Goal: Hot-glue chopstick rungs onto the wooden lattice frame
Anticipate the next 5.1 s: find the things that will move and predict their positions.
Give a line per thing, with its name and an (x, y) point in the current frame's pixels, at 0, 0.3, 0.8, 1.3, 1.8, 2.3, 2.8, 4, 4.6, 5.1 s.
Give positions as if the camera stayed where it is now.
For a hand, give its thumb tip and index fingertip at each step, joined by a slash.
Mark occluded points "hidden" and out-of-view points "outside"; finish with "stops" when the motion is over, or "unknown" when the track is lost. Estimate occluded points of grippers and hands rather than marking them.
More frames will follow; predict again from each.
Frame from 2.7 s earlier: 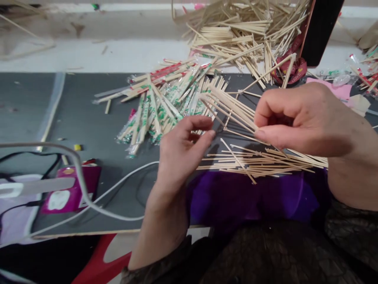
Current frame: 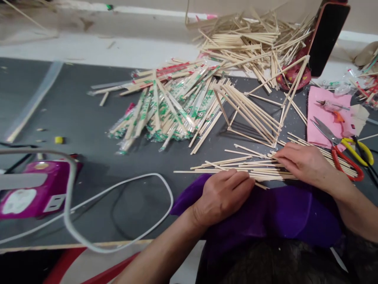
short wooden chopstick rung: hidden hidden hidden hidden hidden hidden hidden hidden (224, 165) (272, 163)
left hand: (252, 185)/(253, 186) (252, 184)/(252, 187) (252, 185)/(253, 186) (252, 182)/(255, 181) (264, 158)/(258, 158) (265, 162)/(261, 162) (216, 153)/(219, 147) (200, 164)/(199, 169) (185, 186)/(194, 184) (252, 162)/(261, 159)
right hand: (278, 161)/(277, 164) (272, 159)/(272, 162) (272, 155)/(271, 158) (272, 159)/(271, 164) (274, 165)/(274, 175) (272, 170)/(275, 178) (274, 165)/(275, 170) (275, 165)/(274, 170) (277, 160)/(270, 160) (286, 177)/(283, 183)

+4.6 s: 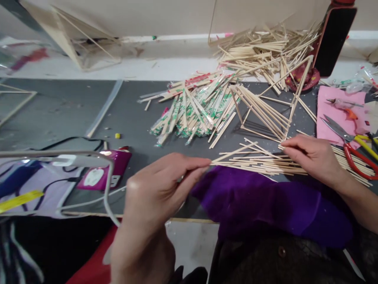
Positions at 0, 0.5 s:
short wooden chopstick rung: (236, 153) (278, 151)
left hand: (205, 167)/(212, 167) (259, 147)/(267, 146)
right hand: (284, 152)/(278, 152) (291, 165)/(290, 172)

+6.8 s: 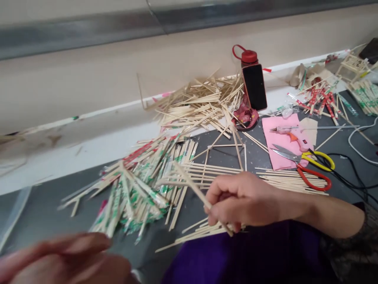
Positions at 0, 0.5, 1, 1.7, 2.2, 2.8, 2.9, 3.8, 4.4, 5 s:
short wooden chopstick rung: (201, 196) (225, 219) (232, 228) (252, 208) (234, 205) (220, 200) (221, 202) (242, 198) (251, 193) (253, 195)
pink hot glue gun: (292, 133) (292, 133) (292, 133) (292, 133) (292, 133) (292, 133) (292, 133) (292, 133) (293, 131) (296, 127)
right hand: (210, 220)/(211, 217) (230, 232)/(234, 232) (265, 195)/(258, 193) (269, 207)/(249, 176) (278, 172)/(273, 169) (267, 190)/(261, 195) (253, 205)/(247, 207) (288, 102)/(293, 89) (299, 138)/(304, 138) (303, 132)/(305, 132)

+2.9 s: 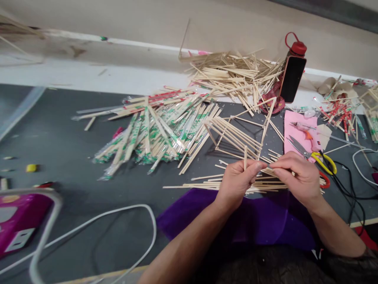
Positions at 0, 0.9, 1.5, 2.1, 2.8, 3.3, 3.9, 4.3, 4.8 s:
short wooden chopstick rung: (245, 160) (260, 165) (266, 165) (267, 167) (268, 166) (267, 167) (261, 168) (281, 139) (294, 116)
pink hot glue gun: (307, 132) (307, 132) (309, 132) (316, 127) (330, 111) (315, 123) (318, 128) (329, 126) (366, 127)
left hand: (265, 162)/(264, 169) (264, 167)/(270, 169) (268, 169)/(272, 175) (269, 169)/(271, 177) (270, 170)/(271, 177) (268, 171)/(270, 178) (272, 174)/(272, 175) (296, 149)/(291, 135) (307, 122)/(307, 125)
right hand: (274, 170)/(270, 169) (321, 102)/(328, 93) (311, 140)/(314, 142) (319, 135)/(318, 136) (320, 128)/(323, 125) (318, 143)/(311, 136) (318, 142)/(314, 136) (326, 146)/(322, 139) (355, 149)/(350, 141)

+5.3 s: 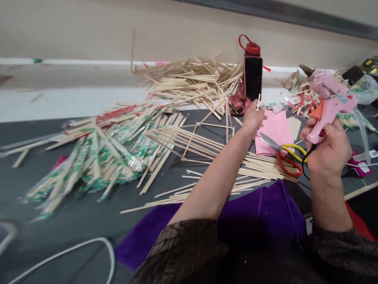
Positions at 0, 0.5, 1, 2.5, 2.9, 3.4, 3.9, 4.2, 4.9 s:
short wooden chopstick rung: (258, 105) (260, 109) (249, 156) (223, 160) (167, 188) (125, 167) (132, 156) (126, 157) (102, 169)
pink hot glue gun: (331, 96) (313, 110) (285, 117) (255, 140) (258, 140) (255, 141) stops
clear green-printed chopstick wrapper: hidden hidden hidden hidden hidden hidden (167, 154) (170, 160) (152, 180)
left hand: (264, 109)/(264, 105) (268, 117)/(274, 122) (254, 161)/(257, 169) (225, 158)/(238, 160) (165, 189)/(187, 186) (155, 159)/(161, 154) (168, 153)/(165, 154) (162, 153)/(159, 157) (141, 171)/(143, 167)
right hand: (324, 124)/(320, 114) (312, 130)/(306, 128) (282, 135)/(281, 131) (257, 154)/(251, 153) (259, 155)/(254, 157) (256, 156)/(252, 154) stops

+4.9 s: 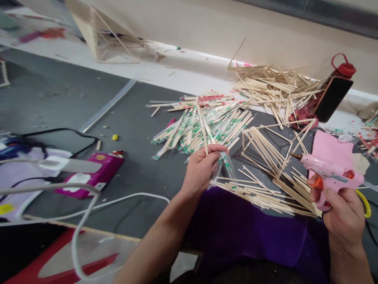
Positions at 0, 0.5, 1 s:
short wooden chopstick rung: (206, 142) (210, 148) (212, 155)
clear green-printed chopstick wrapper: (227, 164) (229, 169) (231, 182)
left hand: (224, 154)/(225, 150) (232, 157)/(228, 149) (233, 168)/(228, 170)

